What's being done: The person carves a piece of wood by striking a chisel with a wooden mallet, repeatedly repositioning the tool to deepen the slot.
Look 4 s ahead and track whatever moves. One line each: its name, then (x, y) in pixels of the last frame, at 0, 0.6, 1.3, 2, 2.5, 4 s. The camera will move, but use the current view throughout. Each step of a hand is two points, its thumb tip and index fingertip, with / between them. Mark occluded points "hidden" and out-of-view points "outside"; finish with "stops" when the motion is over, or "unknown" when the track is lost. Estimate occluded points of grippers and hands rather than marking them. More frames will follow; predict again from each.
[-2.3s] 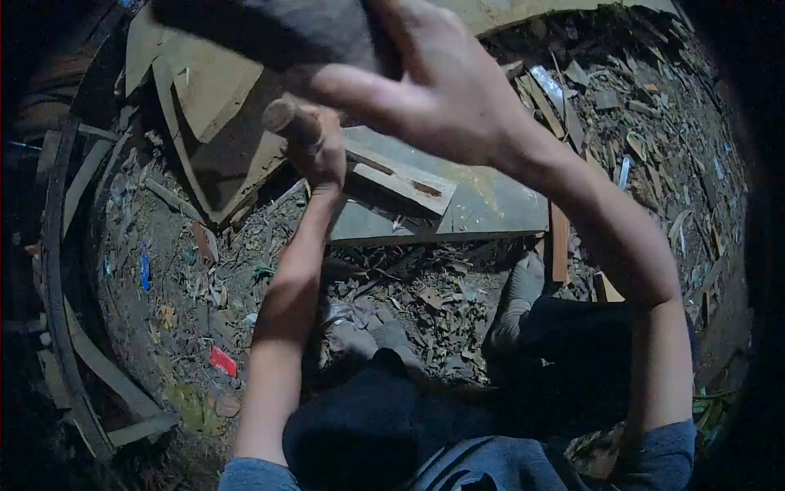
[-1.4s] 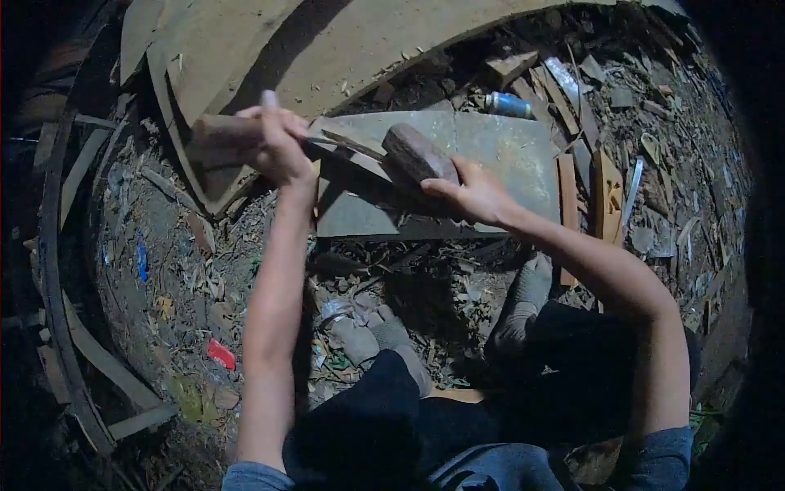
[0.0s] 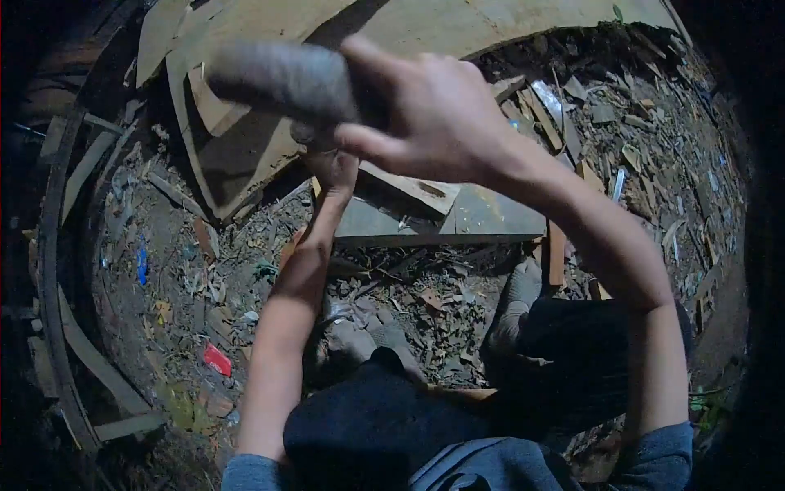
wooden-handled chisel: (319, 142) (279, 132) (318, 113) (318, 135) (304, 144) (320, 136)
dark wooden block mallet: (307, 83) (421, 177) (420, 177) (309, 69) (415, 167) (302, 81)
left hand: (347, 122)/(339, 125) (280, 98)/(280, 117) (340, 85)/(332, 100) (346, 116)/(333, 114) (312, 115)/(307, 128) (355, 119)/(338, 117)
right hand: (349, 147)/(361, 82) (427, 198)/(445, 174) (430, 203)/(447, 177) (350, 128)/(356, 46) (419, 188)/(435, 171) (336, 130)/(348, 66)

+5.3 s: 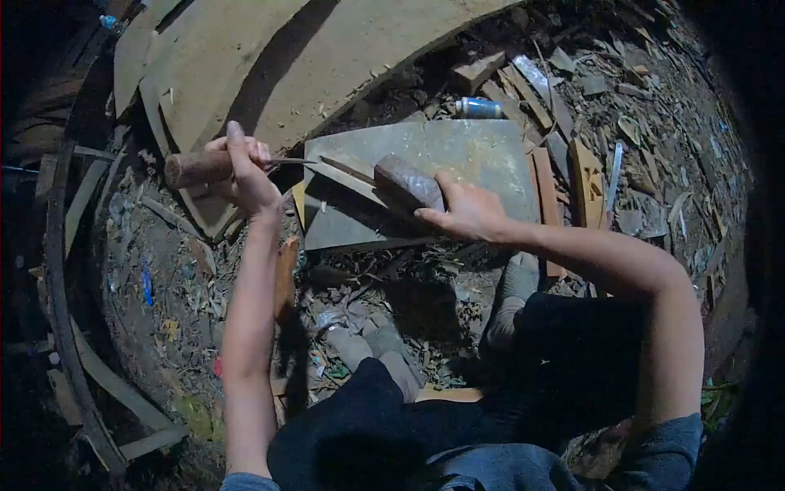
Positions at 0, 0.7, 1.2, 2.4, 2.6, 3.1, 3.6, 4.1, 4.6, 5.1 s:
wooden-handled chisel: (235, 163) (243, 70) (317, 98) (288, 151) (292, 146) (292, 147) (285, 163) (276, 169) stops
dark wooden block mallet: (411, 187) (404, 183) (407, 186) (382, 111) (215, 69) (330, 101) (441, 171) (294, 165) stops
left hand: (231, 125)/(235, 142) (343, 26)/(313, 63) (358, 61)/(345, 86) (296, 122)/(297, 137) (305, 121)/(301, 124) (299, 125)/(307, 131) (289, 131)/(293, 148) (285, 135)/(287, 152) (285, 134)/(288, 153) (279, 131)/(283, 150)
right hand: (421, 213)/(442, 182) (414, 213)/(432, 184) (419, 216)/(437, 178) (376, 142)/(401, 117) (262, 144)/(272, 57) (324, 153)/(365, 113) (415, 148)/(426, 126) outside outside (241, 366)/(204, 376)

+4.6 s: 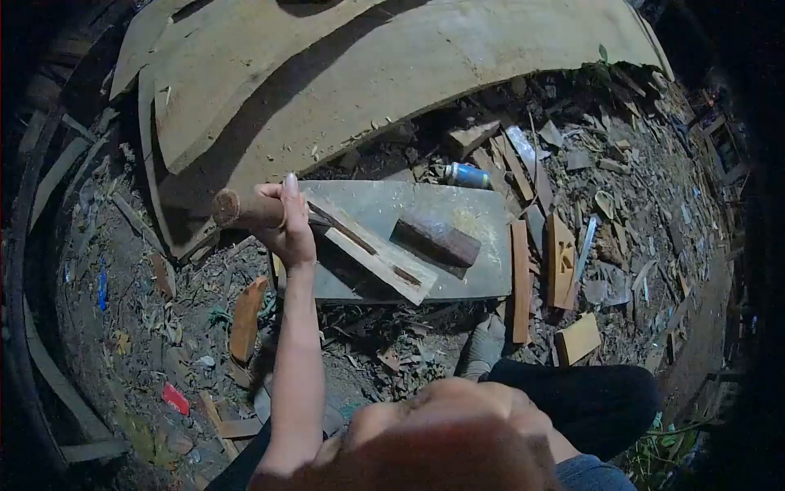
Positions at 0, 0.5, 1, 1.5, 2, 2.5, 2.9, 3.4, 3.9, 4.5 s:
wooden-handled chisel: (272, 214) (268, 211) (269, 210) (291, 186) (267, 198) (214, 207) (261, 183) (284, 178) (283, 203) (223, 201)
dark wooden block mallet: (438, 241) (438, 241) (433, 233) (257, 125) (338, 191) (372, 246) (385, 234) (358, 175) (268, 171) (378, 246)
left hand: (287, 176)/(285, 198) (281, 173)/(281, 194) (282, 171)/(285, 197) (307, 165)/(303, 175) (282, 169)/(283, 185) (201, 165)/(210, 187) (276, 143)/(281, 171) (298, 150)/(293, 158) (310, 167)/(300, 165) (212, 163)/(216, 181)
right hand: outside (315, 484)/(242, 480) (431, 251)/(449, 225) (255, 243)/(316, 141) (322, 239)/(366, 201) (374, 273)/(401, 245) (380, 252)/(404, 232) (346, 216)/(374, 178) (290, 235)/(329, 170) (378, 270)/(404, 246)

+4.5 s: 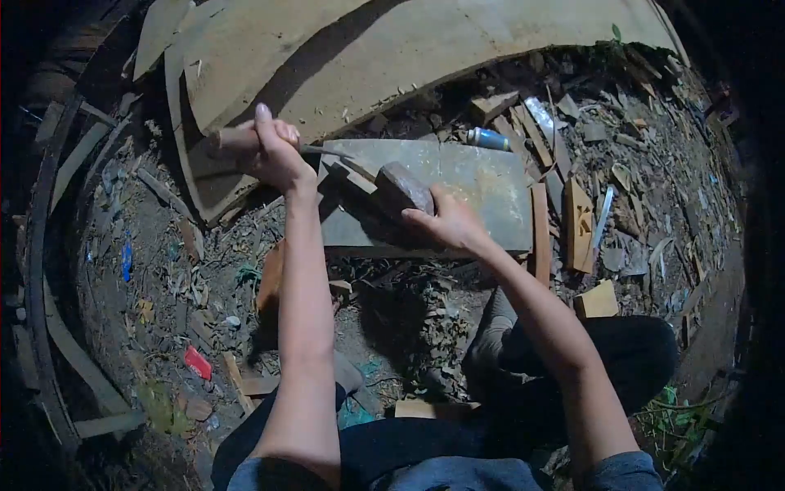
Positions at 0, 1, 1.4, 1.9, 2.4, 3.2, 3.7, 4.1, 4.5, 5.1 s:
wooden-handled chisel: (267, 142) (335, 117) (338, 121) (349, 131) (304, 152) (264, 170) (302, 156) (302, 132) (360, 121) (337, 108)
dark wooden block mallet: (407, 194) (405, 193) (422, 178) (344, 72) (393, 139) (397, 211) (404, 213) stops
pale slotted wood piece: (369, 182) (369, 182) (369, 182) (369, 182) (369, 182) (380, 178) (388, 180) stops
left hand: (259, 108)/(261, 125) (359, 89)/(353, 102) (353, 90)/(350, 111) (372, 111)/(360, 108) (310, 115)/(306, 134) (251, 130)/(257, 150) (307, 117)/(305, 135) (314, 96)/(320, 115) (372, 93)/(365, 105) (354, 82)/(353, 100)
right hand: (407, 213)/(431, 196) (404, 215)/(430, 200) (412, 197)/(430, 184) (366, 144)/(408, 77) (388, 175)/(420, 147) (422, 233)/(418, 198) (435, 222)/(424, 197) (432, 217)/(423, 196) (428, 236)/(419, 200) (431, 236)/(424, 199)

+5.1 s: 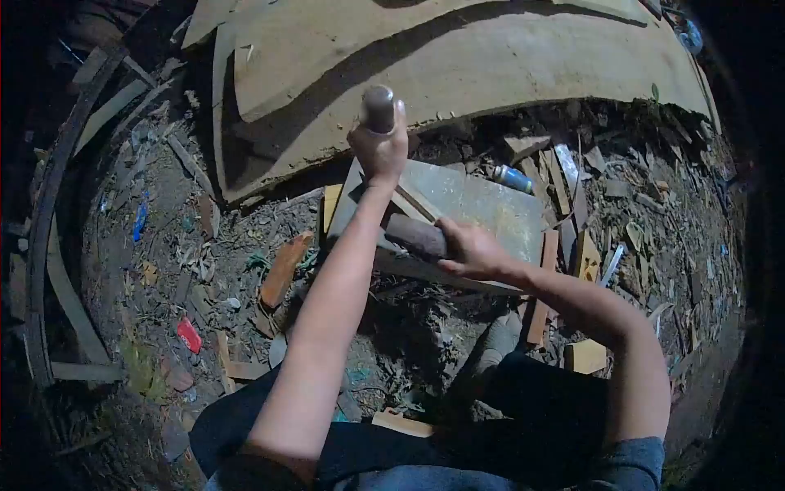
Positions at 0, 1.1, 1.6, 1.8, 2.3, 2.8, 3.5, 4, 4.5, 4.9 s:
wooden-handled chisel: (379, 125) (376, 142) (320, 151) (320, 140) (344, 132) (377, 129) (364, 136) (322, 156) (314, 150) (344, 130)
dark wooden block mallet: (422, 238) (397, 112) (437, 196) (444, 195) (441, 194) (449, 174) (400, 107) (440, 201) stops
left hand: (400, 104)/(395, 121) (390, 129)/(384, 128) (323, 118)/(326, 136) (326, 102)/(328, 123) (355, 101)/(355, 119) (394, 103)/(386, 120) (388, 118)/(380, 126) (321, 122)/(321, 143) (293, 109)/(312, 144) (355, 96)/(352, 119)
right hand: (441, 262)/(442, 226) (405, 161)/(434, 120) (428, 211)/(451, 206) (435, 209)/(448, 207) (434, 210)/(451, 206) (435, 189)/(453, 185) (404, 156)/(445, 122) (433, 215)/(455, 209) (438, 213)/(446, 215) (437, 215)/(448, 212)

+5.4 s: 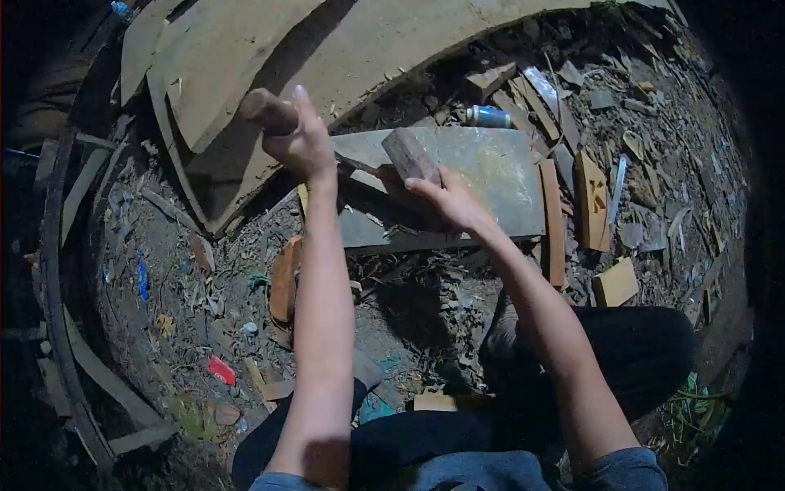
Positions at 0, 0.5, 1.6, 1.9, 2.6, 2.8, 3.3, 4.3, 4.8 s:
wooden-handled chisel: (290, 125) (300, 135) (246, 182) (267, 155) (304, 129) (305, 135) (298, 148) (267, 175) (290, 140)
dark wooden block mallet: (413, 162) (261, 60) (407, 173) (410, 167) (414, 144) (297, 34) (315, 118) (420, 169) (419, 169)
left hand: (294, 90)/(304, 113) (311, 101)/(318, 118) (209, 158)/(232, 178) (240, 119)/(255, 142) (314, 92)/(320, 113) (313, 105)/(310, 116) (325, 114)/(315, 126) (237, 137)/(254, 156) (291, 100)/(308, 125)
right hand: (409, 184)/(425, 175) (283, 159)/(337, 72) (404, 199)/(433, 182) (407, 191)/(428, 171) (405, 167)/(422, 158) (296, 130)/(357, 46) (332, 174)/(371, 114) (416, 193)/(440, 173) (416, 193)/(442, 171)

